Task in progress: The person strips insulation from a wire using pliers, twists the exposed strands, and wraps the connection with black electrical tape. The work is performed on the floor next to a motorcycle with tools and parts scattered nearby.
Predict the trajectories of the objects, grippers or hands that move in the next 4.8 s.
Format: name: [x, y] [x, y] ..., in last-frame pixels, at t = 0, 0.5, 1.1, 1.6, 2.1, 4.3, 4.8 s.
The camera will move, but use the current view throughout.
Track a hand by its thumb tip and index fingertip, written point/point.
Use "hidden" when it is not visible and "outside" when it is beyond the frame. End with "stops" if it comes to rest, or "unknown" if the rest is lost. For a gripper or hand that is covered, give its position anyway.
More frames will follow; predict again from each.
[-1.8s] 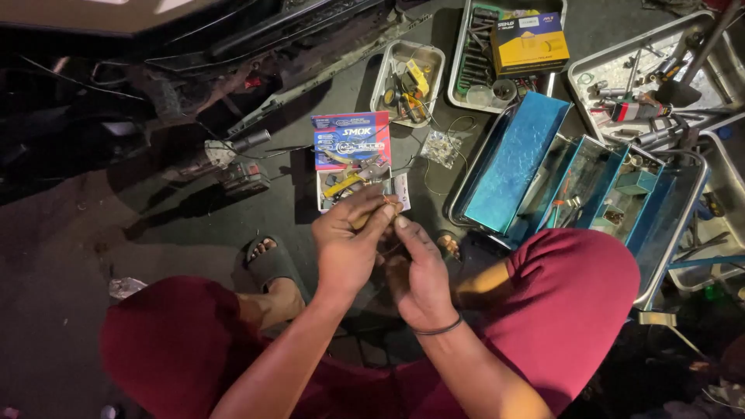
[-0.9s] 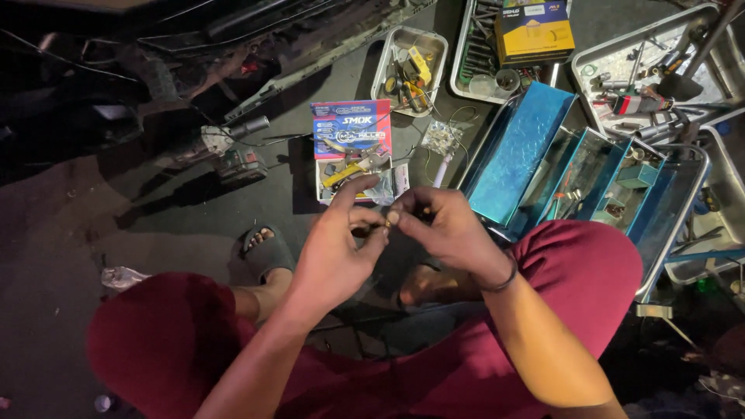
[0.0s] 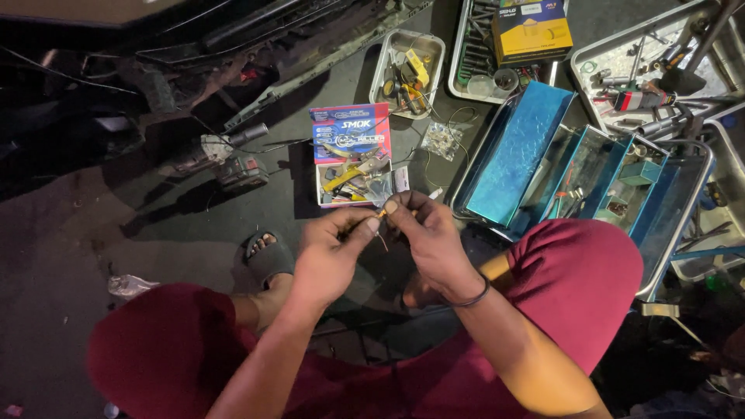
short wire with brass terminal and white connector: [382, 233] [302, 211] [248, 217] [276, 219] [303, 209] hidden hidden
cigarette: [434, 196] [426, 195] [375, 244] [450, 188] [495, 177] [487, 186] [487, 186]
needle-nose pliers with yellow and black handles: [406, 90] [406, 90] [406, 90] [406, 90] [406, 90] [404, 80] [408, 71]
left hand: [377, 220]/[384, 218] [270, 201]/[276, 194] [216, 212]/[219, 203] [246, 214]/[245, 207] [279, 197]/[281, 194] unknown
right hand: [385, 203]/[386, 212] [391, 206]/[379, 202] [371, 271]/[357, 258] [473, 214]/[458, 195] [504, 180]/[512, 178] [407, 92]/[413, 96] [406, 75]/[412, 72]

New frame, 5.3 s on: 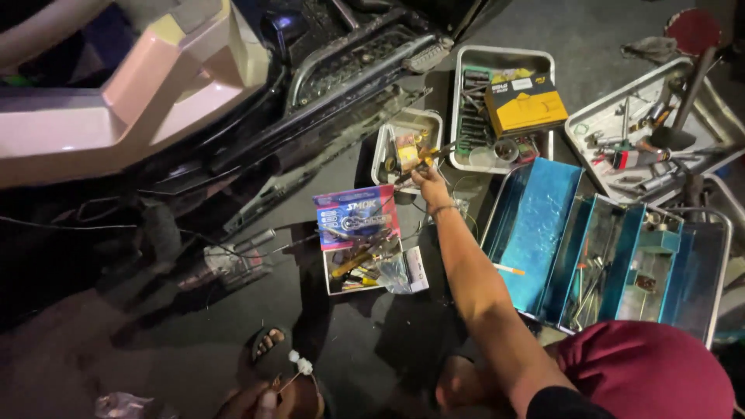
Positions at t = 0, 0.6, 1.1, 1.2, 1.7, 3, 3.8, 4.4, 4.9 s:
short wire with brass terminal and white connector: [292, 377] [334, 374] outside outside outside outside outside stops
needle-nose pliers with yellow and black handles: [424, 164] [447, 252] [493, 418] [493, 414] [490, 390] [481, 392] [482, 397] [482, 404] [482, 409]
left hand: [266, 402]/[269, 396] [310, 368]/[319, 358] outside outside outside outside outside outside outside
right hand: [411, 171]/[420, 165] [439, 273]/[445, 266] outside outside [518, 418]/outside outside outside/[500, 418] outside outside

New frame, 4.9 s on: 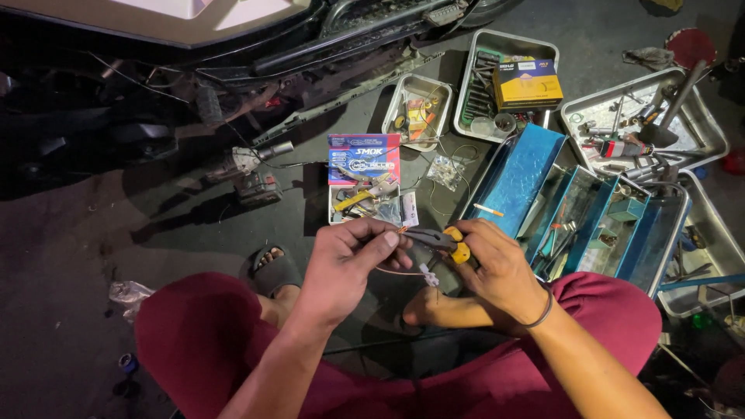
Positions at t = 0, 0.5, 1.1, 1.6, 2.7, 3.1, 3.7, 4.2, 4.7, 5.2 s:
short wire with brass terminal and white connector: [404, 272] [407, 272] [415, 258] [405, 244] [397, 238] [385, 230] [394, 256] [395, 257] [393, 250] [393, 246]
needle-nose pliers with yellow and black handles: [448, 243] [452, 245] [450, 249] [444, 244] [436, 244] [427, 242] [437, 235] [438, 233] [438, 235] [433, 231]
left hand: [395, 234]/[404, 238] [398, 236]/[406, 239] [398, 239]/[408, 240] [387, 232]/[400, 234] [378, 226]/[387, 229] [373, 220]/[382, 220] [384, 224]/[391, 225] [383, 225]/[390, 227] [380, 224]/[389, 224] [373, 221]/[385, 221]
right hand: [447, 251]/[462, 253] [447, 253]/[472, 237] [444, 256]/[447, 243] [443, 251]/[443, 236] [422, 259]/[439, 247] [417, 257]/[428, 245] [459, 263]/[441, 225] [465, 258]/[445, 221] [457, 259]/[444, 228] [446, 246]/[442, 229]

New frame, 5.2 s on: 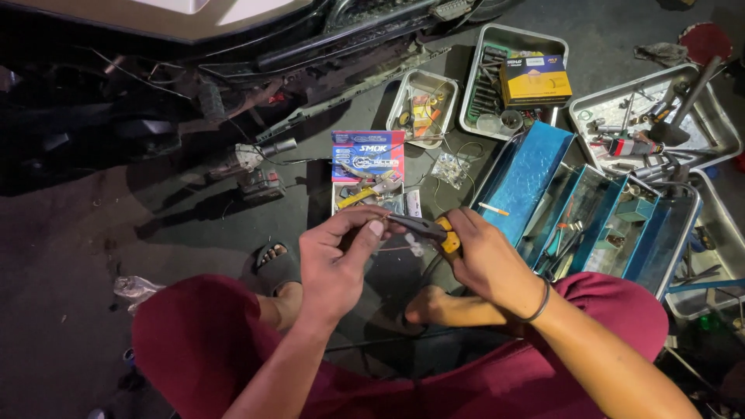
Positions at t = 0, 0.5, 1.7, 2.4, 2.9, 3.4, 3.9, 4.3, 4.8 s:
short wire with brass terminal and white connector: [397, 247] [393, 243] [291, 238] [286, 227] [368, 231] [419, 298] [366, 274] [395, 271] [404, 281]
needle-nose pliers with yellow and black handles: [438, 233] [437, 236] [374, 191] [374, 203] stops
silver locking pliers with yellow grip: [368, 187] [368, 187] [368, 187] [381, 181] [415, 180] [425, 202] [468, 190] [487, 190] [501, 190]
left hand: [377, 222]/[389, 222] [374, 222]/[384, 223] [277, 229]/[287, 228] [279, 227]/[288, 228] [360, 233]/[359, 234] [415, 298]/[420, 298] [336, 257]/[342, 243] [402, 268]/[400, 264] [422, 279]/[412, 256]
right hand: [450, 247]/[447, 229] [447, 256]/[444, 236] [392, 210]/[393, 192] [375, 183]/[380, 197] [390, 205]/[395, 199] [397, 235]/[402, 210] [438, 208]/[424, 185] [440, 207]/[454, 154] [433, 224]/[436, 165]

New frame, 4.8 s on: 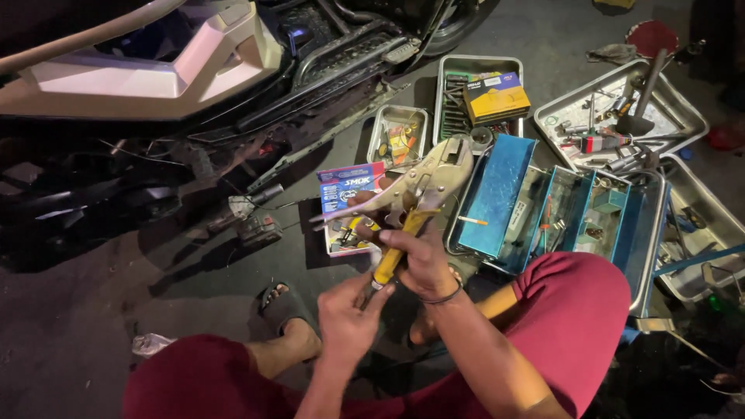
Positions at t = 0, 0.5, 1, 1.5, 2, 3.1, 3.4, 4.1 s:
short wire with brass terminal and white connector: [374, 292] [383, 300] [371, 295] [359, 289] hidden [365, 291] [358, 282] [375, 288]
silver locking pliers with yellow grip: [417, 198] [412, 205] [424, 202] [475, 222] [453, 235] [394, 240] [407, 248] [403, 275]
left hand: [390, 288]/[379, 269] [401, 301]/[389, 307] [386, 283]/[370, 274] [337, 302]/[329, 237] [325, 291]/[308, 237] [363, 283]/[369, 282] [345, 269]/[356, 270] [359, 257]/[370, 259]
right hand: [382, 236]/[379, 186] [393, 247]/[382, 181] [385, 235]/[394, 175] [469, 280]/[450, 206] [415, 272]/[414, 233] [368, 269]/[369, 250] [373, 276]/[387, 270] [404, 296]/[388, 258]

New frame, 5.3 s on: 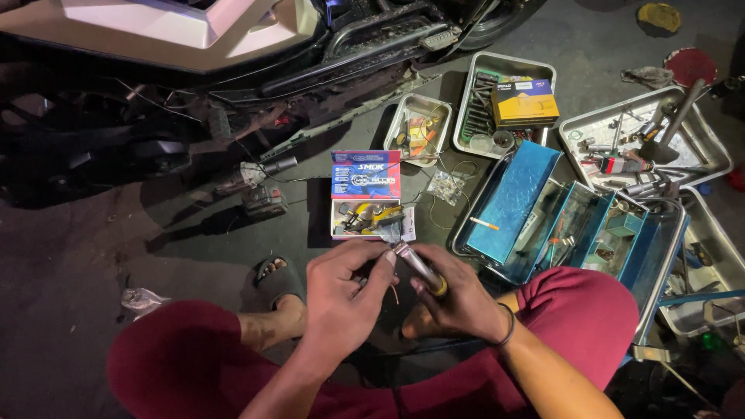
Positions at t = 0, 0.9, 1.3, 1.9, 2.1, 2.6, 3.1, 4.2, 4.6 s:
short wire with brass terminal and white connector: [392, 283] [376, 251] [380, 269] [368, 256] [371, 267] [388, 270] [304, 209] [278, 220] [275, 220]
silver locking pliers with yellow grip: [424, 271] [418, 259] [414, 275] [408, 277] [407, 273] [413, 283] [393, 222] [381, 207] [372, 199]
left hand: [391, 255]/[397, 256] [431, 303]/[423, 272] [430, 313]/[415, 276] [431, 330]/[409, 284] [433, 331]/[408, 283] [394, 259]/[388, 248] [303, 213]/[306, 212] [279, 224]/[284, 217] [278, 226]/[283, 217]
right hand: [413, 283]/[409, 249] [391, 276]/[392, 261] [395, 283]/[402, 298] [394, 294]/[409, 301] [391, 289]/[394, 294] [408, 303]/[414, 287] [387, 236]/[399, 220] [379, 221]/[378, 219] [375, 225]/[379, 211]

